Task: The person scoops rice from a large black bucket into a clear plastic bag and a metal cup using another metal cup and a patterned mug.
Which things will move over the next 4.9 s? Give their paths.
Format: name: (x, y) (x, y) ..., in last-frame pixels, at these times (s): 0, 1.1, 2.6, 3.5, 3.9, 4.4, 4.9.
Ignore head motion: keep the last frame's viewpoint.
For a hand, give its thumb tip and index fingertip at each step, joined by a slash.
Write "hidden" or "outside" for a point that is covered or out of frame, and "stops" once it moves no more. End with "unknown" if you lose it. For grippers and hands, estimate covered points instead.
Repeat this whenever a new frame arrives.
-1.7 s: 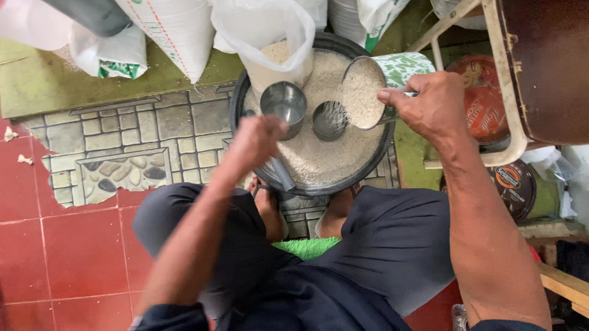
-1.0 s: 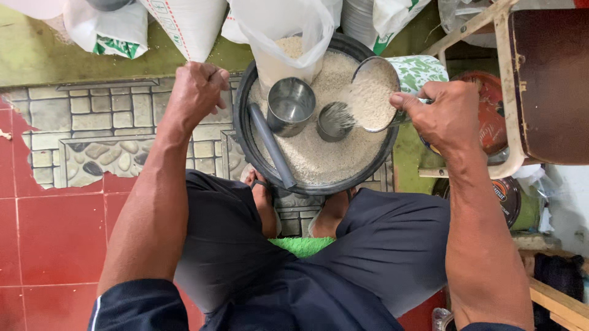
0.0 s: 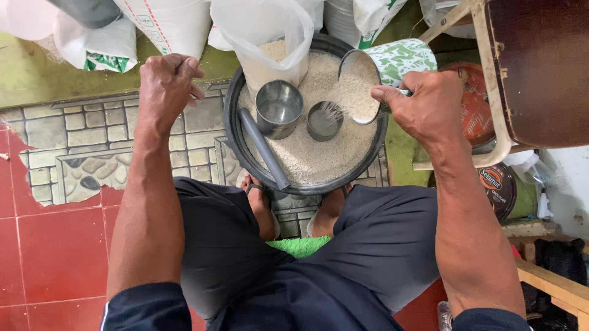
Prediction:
green and white patterned mug: (387, 75) (388, 71) (387, 68) (398, 65) (396, 63) (390, 65) (398, 62)
left hand: (196, 60)/(203, 73) (171, 70)/(183, 80) stops
right hand: (371, 89)/(416, 105) (370, 92)/(417, 104) (366, 94)/(409, 106) (370, 91)/(412, 100) (366, 94)/(405, 101) (360, 95)/(401, 106) (367, 91)/(405, 103)

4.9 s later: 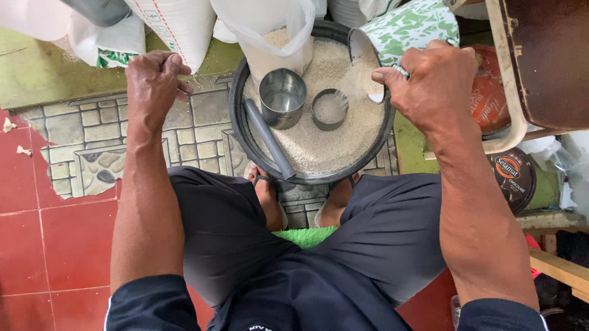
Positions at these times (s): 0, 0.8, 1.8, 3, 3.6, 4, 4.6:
green and white patterned mug: (403, 40) (393, 38) (396, 36) (400, 40) (378, 53) (358, 64) (353, 71)
left hand: (177, 57)/(187, 65) (177, 56)/(187, 61) (178, 53)/(187, 61) (186, 52)/(194, 55) (185, 53)/(197, 59) (199, 60)/(201, 64) (281, 136)/(269, 145)
right hand: (371, 73)/(411, 83) (366, 78)/(398, 82) (365, 77)/(399, 79) (393, 56)/(443, 73) (399, 44)/(410, 69) (372, 57)/(381, 73) (376, 61)/(385, 77)

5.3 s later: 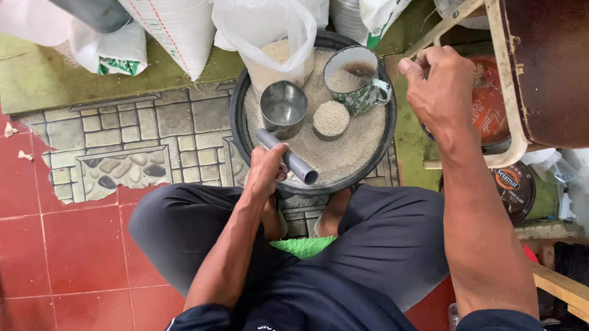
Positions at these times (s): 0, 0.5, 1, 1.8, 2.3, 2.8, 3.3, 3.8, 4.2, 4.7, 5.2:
narrow dark metal cup: (330, 120) (330, 120) (330, 120) (330, 120) (330, 120) (330, 120) (330, 120) (330, 118) (332, 125) (324, 144) (327, 142)
gray plastic pipe: (286, 156) (339, 172) (369, 134) (363, 118) (382, 117) (288, 151) (254, 138) (249, 139) stops
left hand: (286, 146)/(283, 154) (341, 167)/(331, 164) (301, 128)/(303, 142) (275, 130)/(286, 138) (274, 117)/(284, 137) (294, 145)/(300, 147) (261, 128)/(257, 132) (251, 140)/(254, 139) (305, 147)/(309, 154) (309, 124)/(321, 123) (308, 126)/(319, 127)
right hand: (403, 64)/(415, 69) (340, 185)/(358, 174) (379, 150)/(375, 130) (357, 127)/(361, 116) (379, 130)/(381, 110) (312, 177)/(304, 154) (334, 151)/(350, 136) (306, 134)/(341, 106) (320, 139)/(345, 107) (312, 167)/(331, 118) (335, 150)/(343, 134)

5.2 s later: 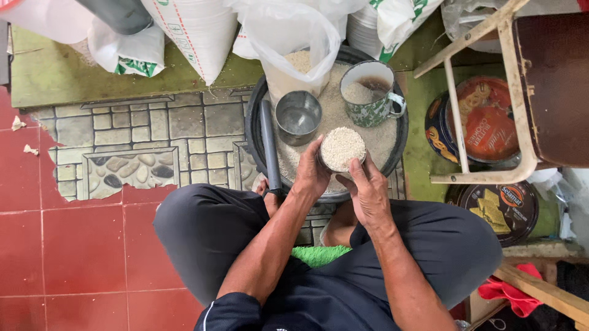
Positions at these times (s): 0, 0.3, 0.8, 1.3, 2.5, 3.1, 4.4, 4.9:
narrow dark metal cup: (342, 151) (355, 141) (381, 110) (368, 104) (346, 89) (347, 88) (353, 84) (354, 81)
clear plastic bag of rice: (291, 50) (291, 50) (291, 50) (291, 50) (302, 43) (293, 48) stops
left hand: (323, 135)/(332, 136) (308, 132)/(308, 142) (305, 134)/(296, 127) (291, 136)/(291, 135) (298, 47)/(291, 21) (291, 123)/(285, 134) (269, 110)/(266, 115) (232, 88)/(227, 83)
right hand: (353, 158)/(360, 144) (368, 152)/(371, 135) (398, 116)/(406, 95) (380, 106)/(393, 91) (348, 91)/(365, 75) (350, 89)/(371, 74) (352, 89)/(374, 73) (346, 84)/(373, 69)

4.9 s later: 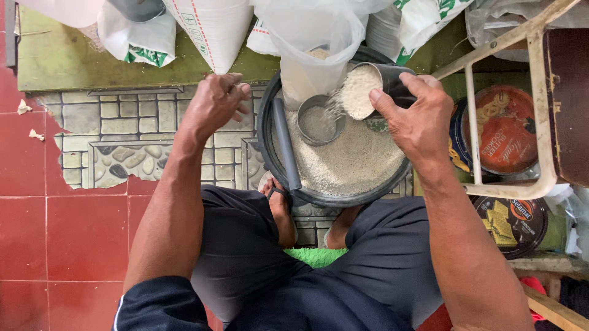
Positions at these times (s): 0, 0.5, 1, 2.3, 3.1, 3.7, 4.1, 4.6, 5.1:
narrow dark metal cup: (377, 89) (382, 87) (378, 86) (383, 82) (383, 79) (384, 74) (376, 72) (383, 70) (381, 70)
left hand: (249, 88)/(242, 82) (241, 81)/(235, 75) (235, 81)/(231, 75) (234, 81)/(225, 70) stops
right hand: (369, 91)/(397, 77) (371, 92)/(399, 76) (365, 91)/(395, 73) (367, 94)/(394, 72) (365, 93)/(393, 70) (362, 90)/(390, 68) (354, 92)/(381, 68) stops

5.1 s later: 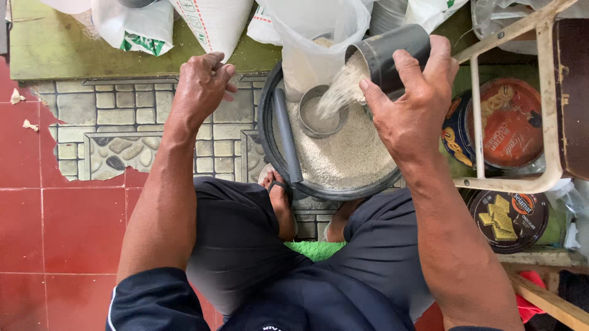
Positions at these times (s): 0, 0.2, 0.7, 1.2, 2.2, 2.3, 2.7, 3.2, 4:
narrow dark metal cup: (389, 58) (386, 57) (387, 56) (388, 55) (387, 51) (385, 51) (376, 49) (382, 49) (383, 50)
right hand: (362, 82)/(393, 56) (359, 81)/(390, 56) (359, 81)/(391, 55) (360, 81)/(390, 56) (359, 81)/(389, 55) (356, 81)/(385, 55) (349, 83)/(377, 57) (355, 81)/(383, 58) (354, 82)/(383, 57)

